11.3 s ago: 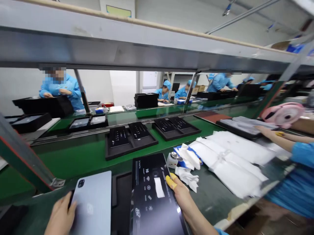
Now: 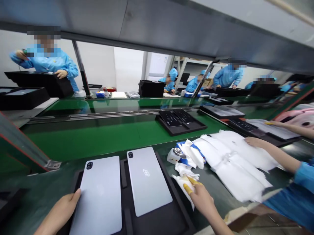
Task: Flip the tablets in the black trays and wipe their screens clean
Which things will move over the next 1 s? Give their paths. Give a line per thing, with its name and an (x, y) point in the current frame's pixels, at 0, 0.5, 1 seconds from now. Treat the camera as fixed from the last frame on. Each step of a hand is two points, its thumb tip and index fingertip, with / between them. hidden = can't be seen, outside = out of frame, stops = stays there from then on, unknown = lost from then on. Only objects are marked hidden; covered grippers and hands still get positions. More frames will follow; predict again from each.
gray-blue tablet: (100, 195) (101, 186) (107, 174)
gray-blue tablet: (148, 180) (149, 176) (157, 155)
stained white wiping cloth: (186, 187) (198, 188) (198, 188)
left hand: (82, 189)/(80, 203) (86, 182)/(82, 177) (118, 175)/(119, 160)
right hand: (187, 183)/(188, 178) (124, 193)/(126, 170) (161, 170)/(157, 157)

